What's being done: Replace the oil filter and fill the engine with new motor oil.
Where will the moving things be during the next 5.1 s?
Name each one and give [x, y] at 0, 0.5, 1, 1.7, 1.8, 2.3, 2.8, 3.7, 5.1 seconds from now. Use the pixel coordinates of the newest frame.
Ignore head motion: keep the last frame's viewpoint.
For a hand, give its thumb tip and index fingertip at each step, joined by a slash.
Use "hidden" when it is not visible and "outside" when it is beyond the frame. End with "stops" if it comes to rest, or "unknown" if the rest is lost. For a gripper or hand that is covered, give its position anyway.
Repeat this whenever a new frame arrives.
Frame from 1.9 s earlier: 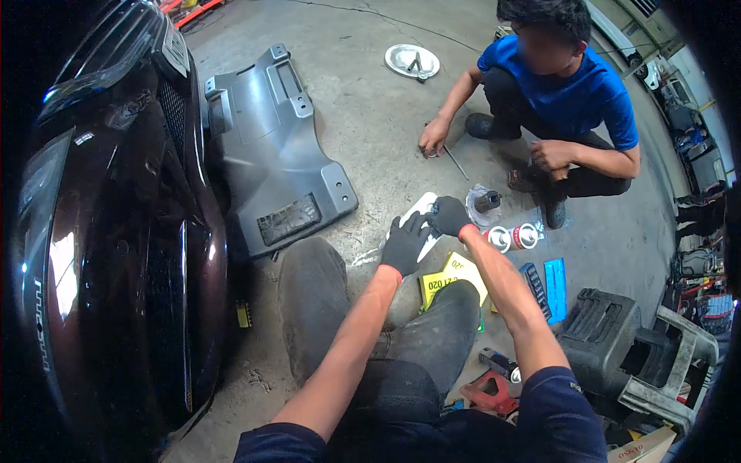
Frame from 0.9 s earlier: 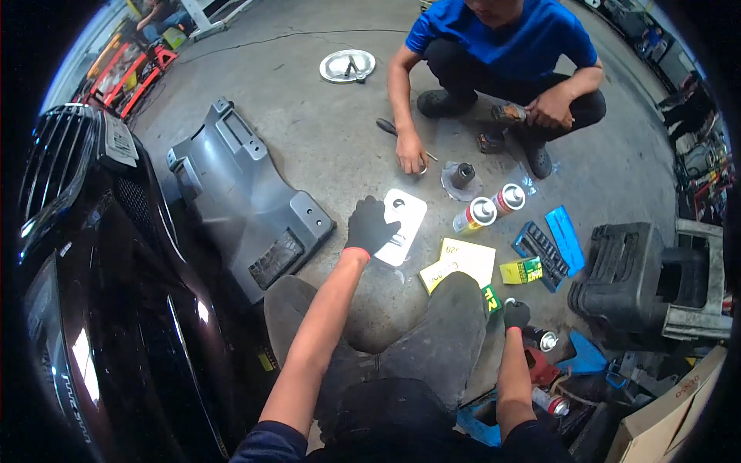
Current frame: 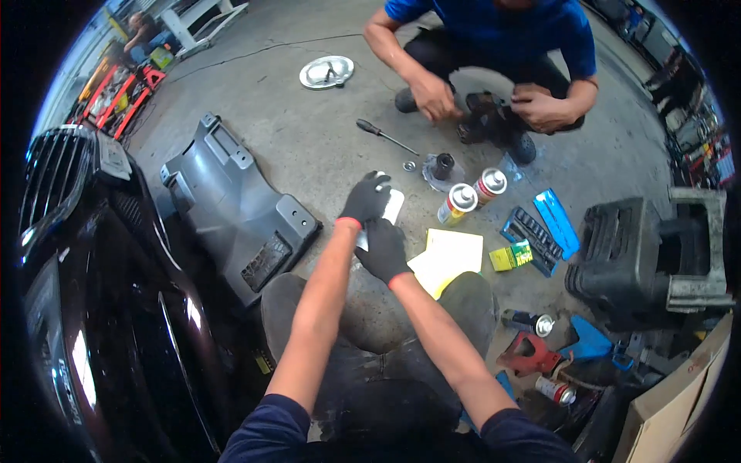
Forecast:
Totachi motor oil can: [384, 215] [376, 220] [400, 214] hidden hidden hidden hidden hidden hidden
left hand: [388, 190]/[388, 176] [324, 220]/[322, 206] [345, 232]/[337, 215] outside/[146, 389] unknown
right hand: [360, 244]/[366, 225] [341, 217]/[349, 216] [386, 248]/[399, 230] unknown

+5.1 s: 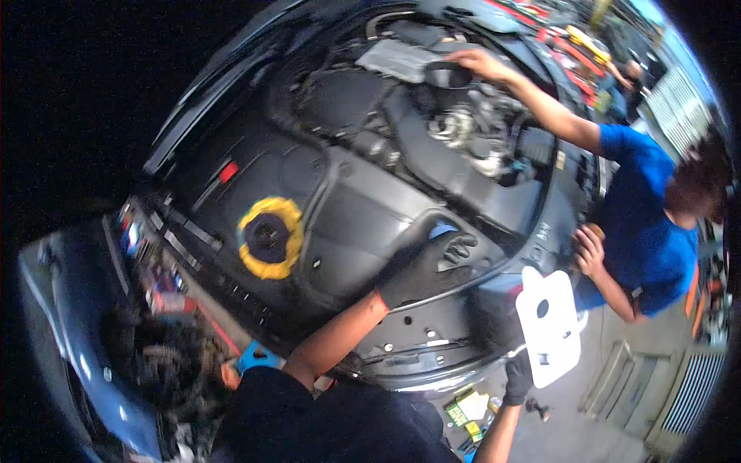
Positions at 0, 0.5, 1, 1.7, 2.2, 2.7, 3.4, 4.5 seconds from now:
Totachi motor oil can: [530, 322] [510, 301] [504, 281] [525, 349] [529, 320] [533, 341] [530, 291] [540, 329]
yellow and black work light: hidden hidden hidden [445, 352] [450, 357] [455, 363] [471, 415] [425, 230]
left hand: [472, 274]/[471, 243] [343, 290]/[341, 269] [537, 344]/[558, 305] [544, 313]/[558, 287] [509, 335]/[520, 305] [557, 373]/[579, 341] [533, 369]/[556, 342] [392, 258]/[415, 230]
right hand: [502, 367]/[518, 348] [481, 364]/[488, 350] [456, 417]/[494, 403] [430, 378]/[435, 375] [484, 278]/[478, 273] [464, 331]/[460, 332] [475, 420]/[470, 416] [424, 257]/[417, 240]

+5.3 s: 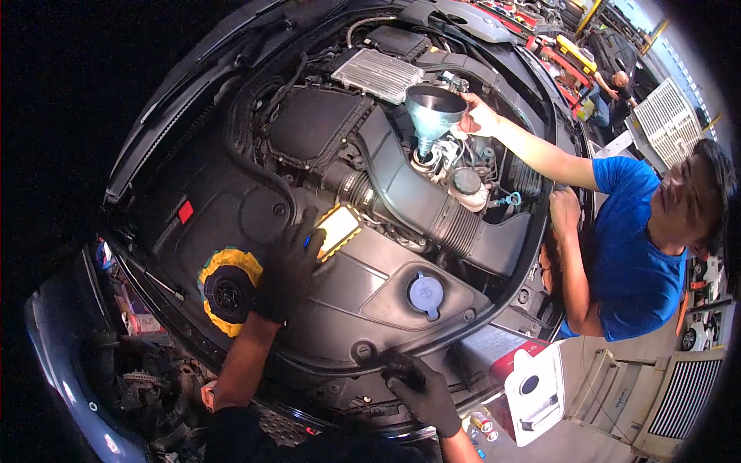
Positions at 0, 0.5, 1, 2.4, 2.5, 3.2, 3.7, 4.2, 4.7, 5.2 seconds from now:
Totachi motor oil can: [516, 377] [516, 377] [516, 377] [516, 377] [516, 377] [516, 377] [510, 381] [506, 382] [515, 381] [557, 345]
yellow and black work light: [332, 233] [293, 214] [268, 207] stops
black plastic funnel: [434, 112] [434, 112] [434, 112] [420, 122] [418, 122] [430, 128] stops
left hand: [329, 262]/[324, 234] [287, 234]/[286, 206] [262, 230]/[253, 197] [414, 144]/[406, 121] [407, 143]/[399, 123] [418, 157]/[416, 144] [419, 153]/[417, 138] [467, 338]/[488, 263] [483, 355]/[482, 349] [529, 330]/[552, 287]
right hand: [391, 382]/[397, 356] [402, 382]/[403, 363] [405, 392]/[409, 370] [444, 436]/[446, 421] [445, 436]/[448, 422] [444, 437]/[447, 427] [474, 432]/[490, 422] [480, 416]/[486, 407] [480, 396]/[485, 390] [517, 384]/[530, 369]

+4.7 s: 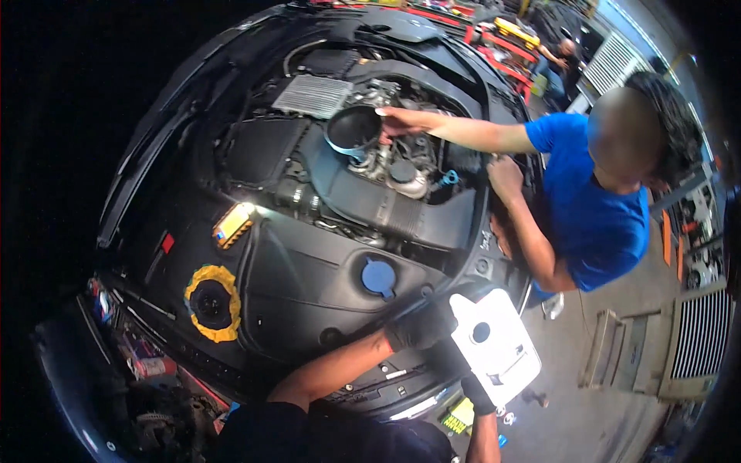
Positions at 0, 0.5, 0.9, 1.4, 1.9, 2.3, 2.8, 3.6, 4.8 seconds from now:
Totachi motor oil can: [486, 345] [504, 294] [492, 232] [468, 200] [458, 179] stops
left hand: [448, 326]/[446, 321] [467, 284]/[480, 239] [447, 244]/[452, 172] [439, 206]/[431, 155] [426, 180]/[420, 147] [417, 172]/[414, 149] [414, 167]/[415, 149] [407, 162]/[412, 145] [411, 167]/[416, 148]
right hand: [470, 373]/[473, 366] [492, 348]/[501, 330] [494, 291]/[545, 259] [479, 245]/[526, 217] [467, 213]/[516, 175] [457, 202]/[504, 156] [460, 192]/[492, 142] [451, 185]/[482, 138] [456, 189]/[485, 145]

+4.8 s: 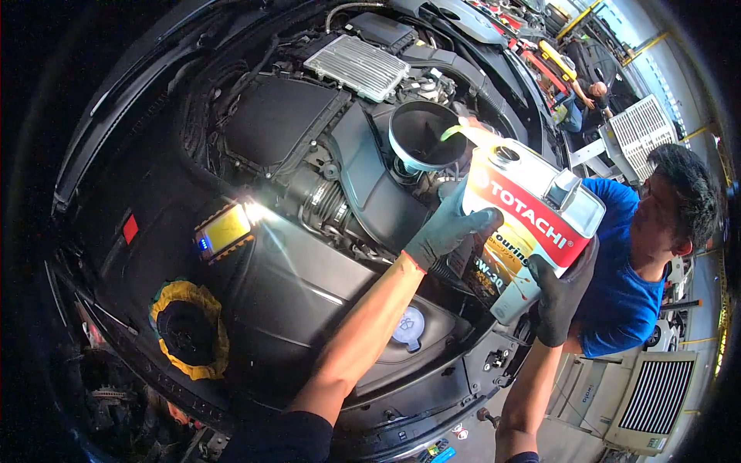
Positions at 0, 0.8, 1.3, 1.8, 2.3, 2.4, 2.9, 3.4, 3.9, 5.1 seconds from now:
left hand: [491, 212]/[492, 185] [493, 215]/[494, 184] [502, 216]/[493, 162] [495, 212]/[497, 180] [494, 212]/[497, 186] [494, 213]/[495, 185] [492, 214]/[493, 178] stops
right hand: [539, 260]/[578, 220] [528, 259]/[576, 217] [555, 241]/[585, 216] [540, 255]/[583, 216] stops

